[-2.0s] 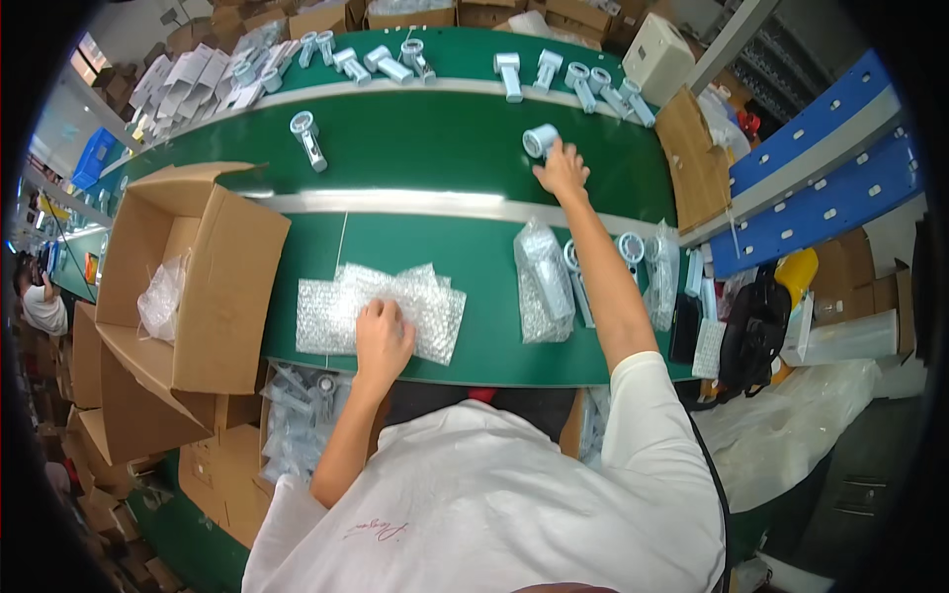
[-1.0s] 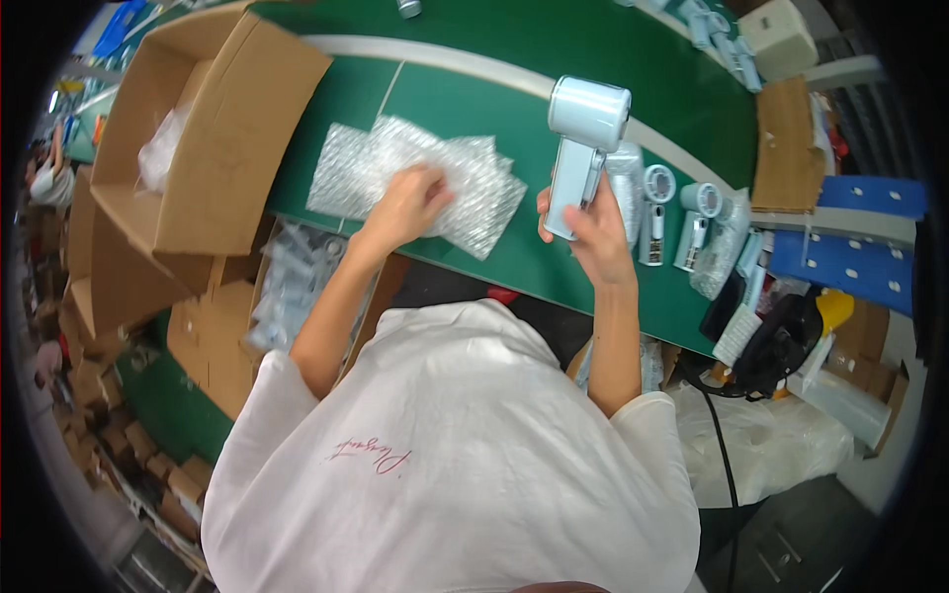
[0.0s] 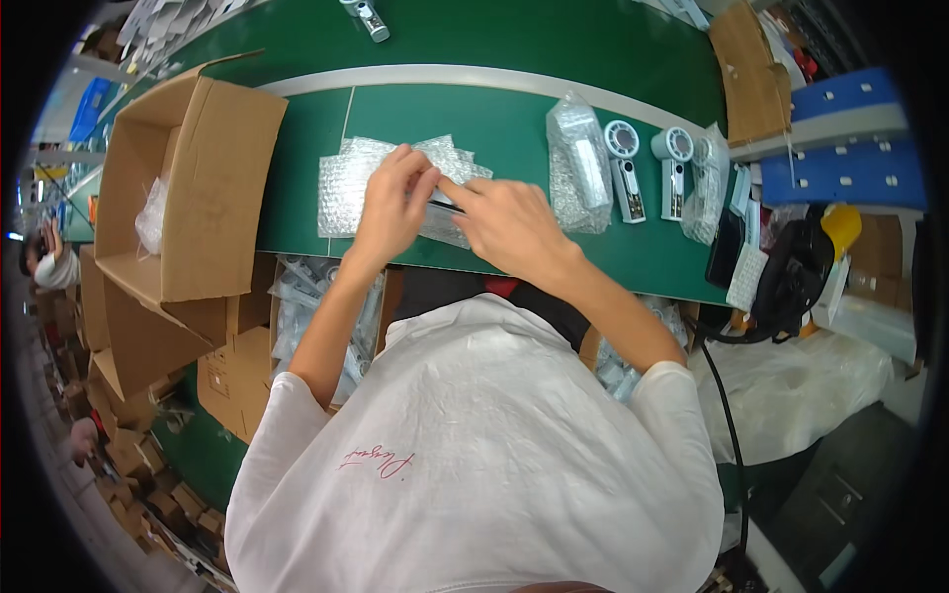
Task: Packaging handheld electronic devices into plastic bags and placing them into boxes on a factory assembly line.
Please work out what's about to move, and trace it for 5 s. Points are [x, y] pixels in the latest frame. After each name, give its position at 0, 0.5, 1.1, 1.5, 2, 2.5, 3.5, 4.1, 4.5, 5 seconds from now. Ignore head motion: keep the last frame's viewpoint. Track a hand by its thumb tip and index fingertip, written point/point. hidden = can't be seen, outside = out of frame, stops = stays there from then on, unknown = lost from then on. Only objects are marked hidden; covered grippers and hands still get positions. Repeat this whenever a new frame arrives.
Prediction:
light blue handheld fan: [440, 219] [532, 144] [545, 166] [532, 150] [538, 134] stops
light blue handheld fan: [366, 16] [366, 16] [366, 16] [407, 6] [480, 63] [545, 225] [464, 173] [451, 179] [484, 149] [534, 118]
bubble wrap bag: [415, 185] [530, 140] [540, 173] [528, 157] [539, 139] stops
bubble wrap bag: hidden hidden hidden hidden hidden [420, 186] [389, 179] [400, 174] [449, 105] [514, 117]
left hand: [425, 177]/[421, 184] [541, 109]/[537, 111] [538, 83]/[536, 81] [436, 22]/[426, 4] [459, 124]/[433, 81] [454, 216]/[449, 202] [424, 182]/[425, 180] [407, 155]/[413, 159] [438, 155]/[438, 155] [506, 67]/[501, 75]
right hand: [467, 220]/[455, 180] [588, 133]/[520, 130] [545, 195]/[529, 158] [532, 219]/[521, 179] [538, 225]/[571, 168] [515, 261]/[515, 199] [482, 210]/[483, 171] [478, 214]/[468, 183] [493, 187]/[498, 154] [614, 154]/[568, 127]

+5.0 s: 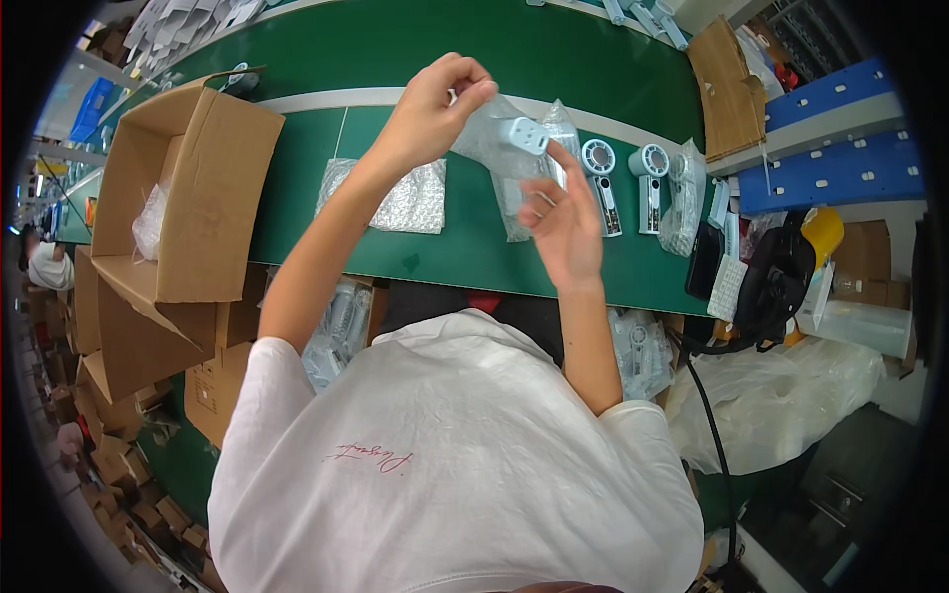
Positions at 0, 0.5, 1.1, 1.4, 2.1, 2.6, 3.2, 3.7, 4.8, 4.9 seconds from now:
light blue handheld fan: [512, 136] [495, 206] [477, 161] stops
light blue handheld fan: [602, 184] [602, 184] [602, 184] [605, 182] [606, 218] [446, 209] [451, 223] [492, 160] [552, 193] [569, 186]
bubble wrap bag: [494, 136] [477, 161] [470, 157] stops
bubble wrap bag: hidden hidden [386, 192] [392, 189] [386, 196] [381, 198] [392, 195] [417, 121] [550, 179] [568, 193]
left hand: [485, 89]/[481, 97] [500, 199]/[491, 201] [420, 207]/[406, 208] [416, 211]/[408, 215] [411, 220]/[406, 221] [404, 206]/[403, 213] [424, 194]/[422, 194] [531, 207]/[522, 207] [602, 294]/[587, 291] [548, 257]/[535, 256]
right hand: [587, 169]/[545, 145] [519, 177]/[495, 166] [497, 208]/[497, 181] [599, 202]/[618, 183] [587, 218]/[576, 196] [467, 247]/[470, 212] [476, 247]/[466, 207] [552, 198]/[533, 195] [569, 251]/[550, 214] [560, 241]/[564, 203]

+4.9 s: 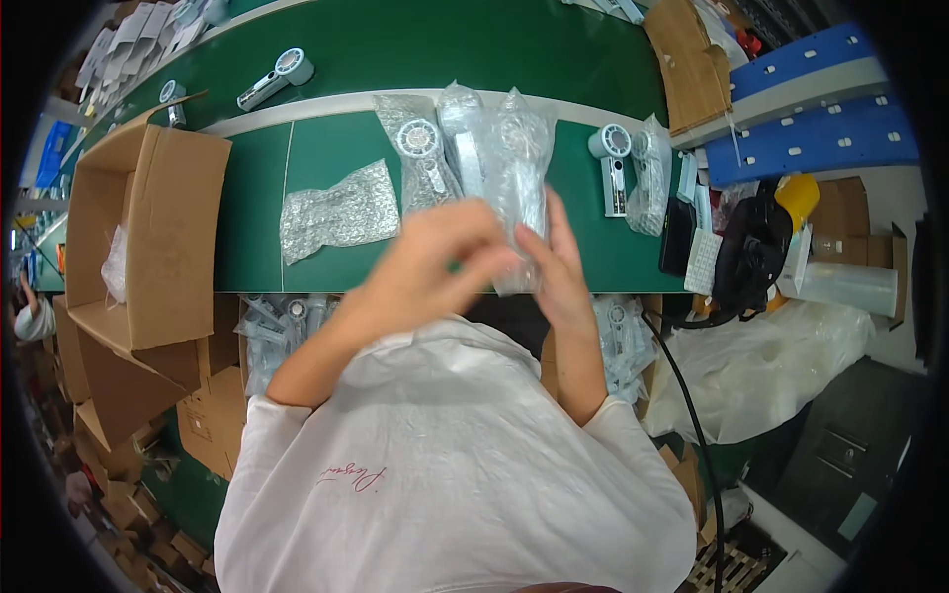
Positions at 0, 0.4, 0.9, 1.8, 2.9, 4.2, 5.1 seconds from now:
light blue handheld fan: [466, 141] [466, 141] [466, 141] [466, 141] [466, 141] [466, 141] [474, 169]
light blue handheld fan: [522, 181] [566, 153] [559, 160] stops
light blue handheld fan: [612, 166] [612, 166] [617, 167] [496, 222] [379, 226] [445, 272] [373, 189]
bubble wrap bag: [466, 145] [466, 145] [466, 145] [466, 145] [466, 145] [466, 145] [475, 175]
bubble wrap bag: [520, 188] [564, 157] [559, 164] stops
bubble wrap bag: [340, 212] [334, 214] [332, 215] [327, 229] [318, 207] [450, 272] [373, 192]
left hand: [504, 260]/[491, 261] [391, 213]/[366, 216] [372, 222]/[358, 228] [370, 232]/[361, 239] [360, 230]/[357, 232] [410, 252]/[399, 266] [435, 208]/[455, 194]
right hand: [519, 238]/[520, 197] [554, 193]/[580, 161] [616, 180]/[639, 163] [517, 253]/[483, 216] [398, 246]/[395, 210] [454, 300]/[459, 237] [518, 232]/[523, 231]

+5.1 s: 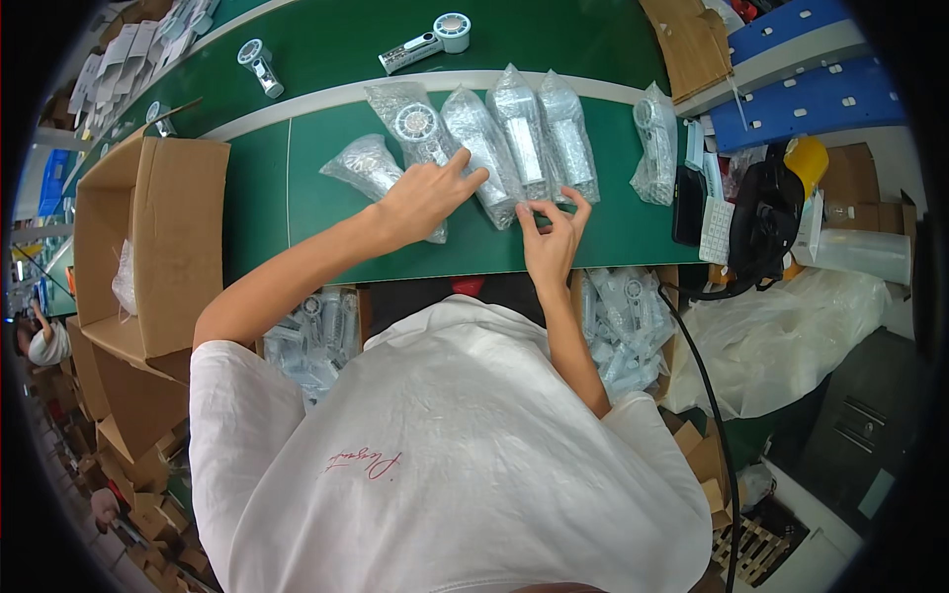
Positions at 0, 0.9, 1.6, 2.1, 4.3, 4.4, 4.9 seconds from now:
light blue handheld fan: [479, 148] [509, 188] [506, 157] [404, 290] hidden hidden hidden
light blue handheld fan: [427, 142] [484, 227] [489, 192] [396, 349] hidden hidden hidden
light blue handheld fan: [568, 136] [568, 136] [598, 167] [626, 136] hidden hidden hidden
light blue handheld fan: [378, 175] [448, 236] [451, 199] [385, 367] hidden hidden hidden
bubble-wrapped handheld fan: [523, 136] [519, 137] [527, 120] [347, 262] hidden hidden hidden
bubble-wrapped handheld fan: [655, 145] [655, 145] [661, 145] [667, 107] hidden hidden hidden
bubble wrap bag: [480, 154] [511, 188] [507, 156] [394, 295] hidden hidden hidden
bubble wrap bag: [417, 130] [477, 223] [481, 188] [389, 344] hidden hidden hidden
bubble wrap bag: [569, 139] [569, 139] [598, 170] [625, 136] hidden hidden hidden
bubble wrap bag: [378, 178] [445, 235] [445, 198] [382, 368] hidden hidden hidden
light blue handheld fan: [427, 43] [427, 43] [427, 43] [427, 43] [595, 44] [582, 39] [607, 136]
light blue handheld fan: [259, 67] [259, 67] [259, 67] [259, 67] [259, 67] [259, 67] [388, 29]
left hand: [442, 190]/[462, 175] [509, 170]/[502, 162] [507, 112]/[475, 138] [369, 265]/[363, 295] [354, 281]/[339, 266] [403, 156]/[393, 124] [415, 40]/[407, 34]
right hand: [528, 209]/[534, 208] [526, 170]/[520, 158] [645, 199]/[651, 199] [670, 140]/[675, 139] [549, 43]/[569, 36] [531, 38]/[553, 34] [613, 173]/[616, 157]

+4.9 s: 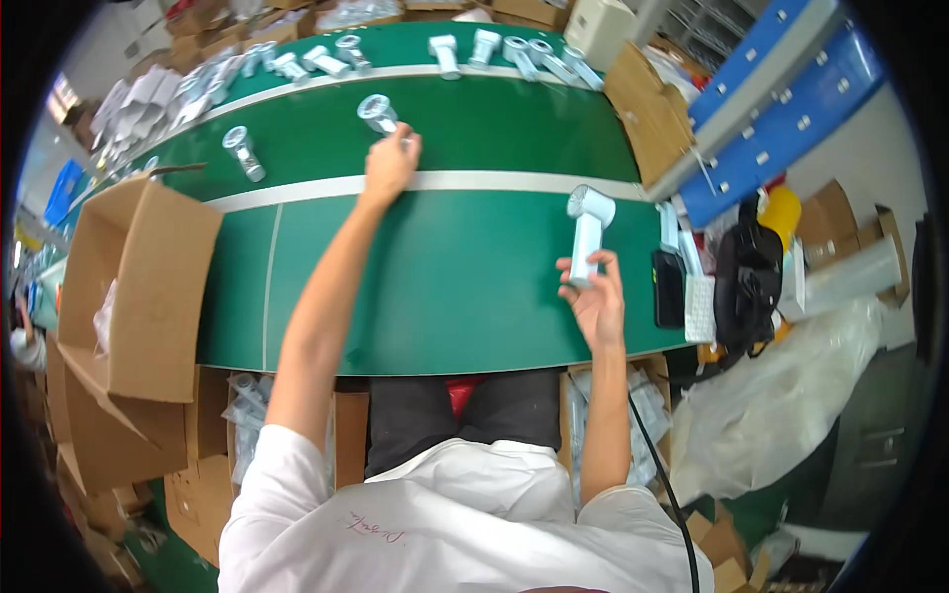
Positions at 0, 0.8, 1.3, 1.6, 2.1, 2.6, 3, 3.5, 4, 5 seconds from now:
light blue handheld fan: [587, 233] [582, 328] [582, 367] [600, 367] [632, 249] [633, 250] [640, 254] [640, 258] [638, 257] [606, 268]
light blue handheld fan: [387, 123] [411, 332] [430, 373] [439, 314] [504, 221] [488, 236] stops
large open cardboard box: [136, 289] [136, 289] [136, 289] [136, 289] [136, 289] [140, 294] [161, 325] [183, 321] stops
stack of bubble wrap bags: hidden hidden hidden hidden hidden hidden [161, 355] [235, 363] [125, 252] [196, 259]
left hand: [412, 140]/[405, 135] [443, 393]/[404, 329] [403, 402]/[457, 384] [449, 338]/[443, 307] [503, 255]/[496, 217] [136, 311]/[117, 298] [203, 378]/[189, 360] [217, 354]/[220, 328] [125, 320]/[127, 301] [196, 311]/[192, 250]
right hand: [595, 269]/[597, 253] [559, 391]/[573, 349] [608, 400]/[569, 392] [622, 402]/[586, 402] [616, 277]/[632, 264] [628, 276]/[648, 264] [632, 274]/[651, 262] [633, 278]/[653, 266] [631, 279]/[652, 268] [256, 257]/[288, 196]

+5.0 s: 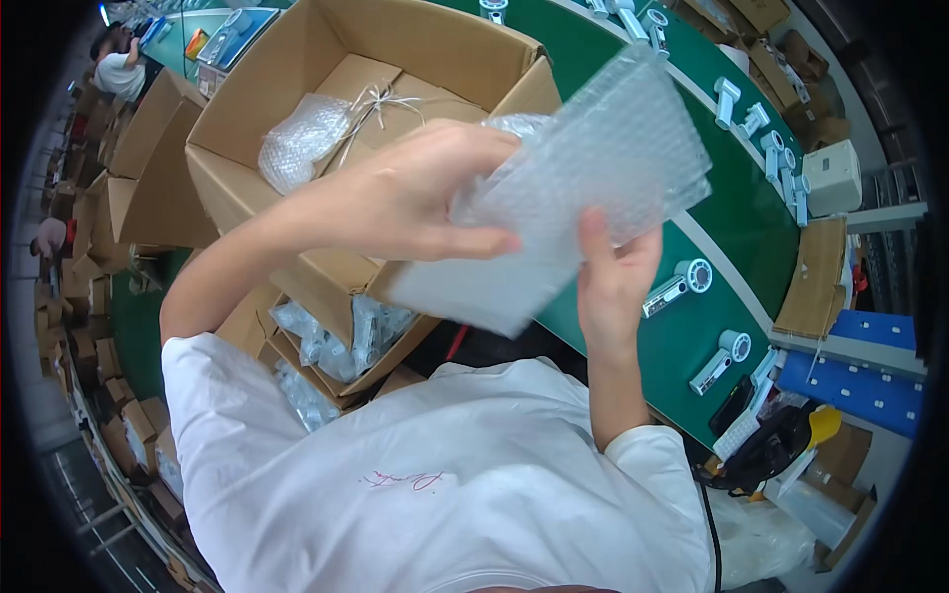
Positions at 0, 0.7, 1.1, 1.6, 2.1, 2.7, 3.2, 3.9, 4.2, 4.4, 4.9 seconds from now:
large open cardboard box: [371, 156] [371, 156] [371, 156] [371, 156] [371, 156] [371, 156] [371, 156] [371, 156] [371, 156] [379, 157] [333, 73]
stack of bubble wrap bags: [556, 200] [566, 251] [597, 266] [634, 263] [500, 226] [663, 193] [673, 271] [627, 282] [642, 280] [651, 299] [582, 273]
crumpled bunch of bubble wrap bags: [304, 141] [307, 144] [308, 144] [305, 26] [433, 103] [656, 110] [671, 245] [614, 260] [629, 261] [644, 278] [610, 235]
loop of white string: [378, 116] [378, 116] [378, 116] [378, 116] [378, 116] [362, 186] [422, 160] [150, 134] hidden hidden hidden
left hand: [493, 225]/[528, 168] [519, 130]/[531, 128] [317, 120]/[305, 113] [291, 28]/[278, 15] [391, 110]/[359, 39] [412, 128]/[412, 80] [388, 124]/[389, 121] [134, 131]/[146, 128] [167, 85]/[165, 81] [377, 369]/[410, 334] [307, 160]/[308, 150]
right hand: [588, 225]/[618, 177] [612, 288]/[622, 249] [625, 255]/[635, 238] [653, 275]/[665, 251] [554, 176]/[537, 131] [705, 162]/[695, 126] [675, 293]/[669, 264] [642, 302]/[644, 281] [667, 274]/[666, 253] [664, 315]/[660, 296] [602, 277]/[622, 263]

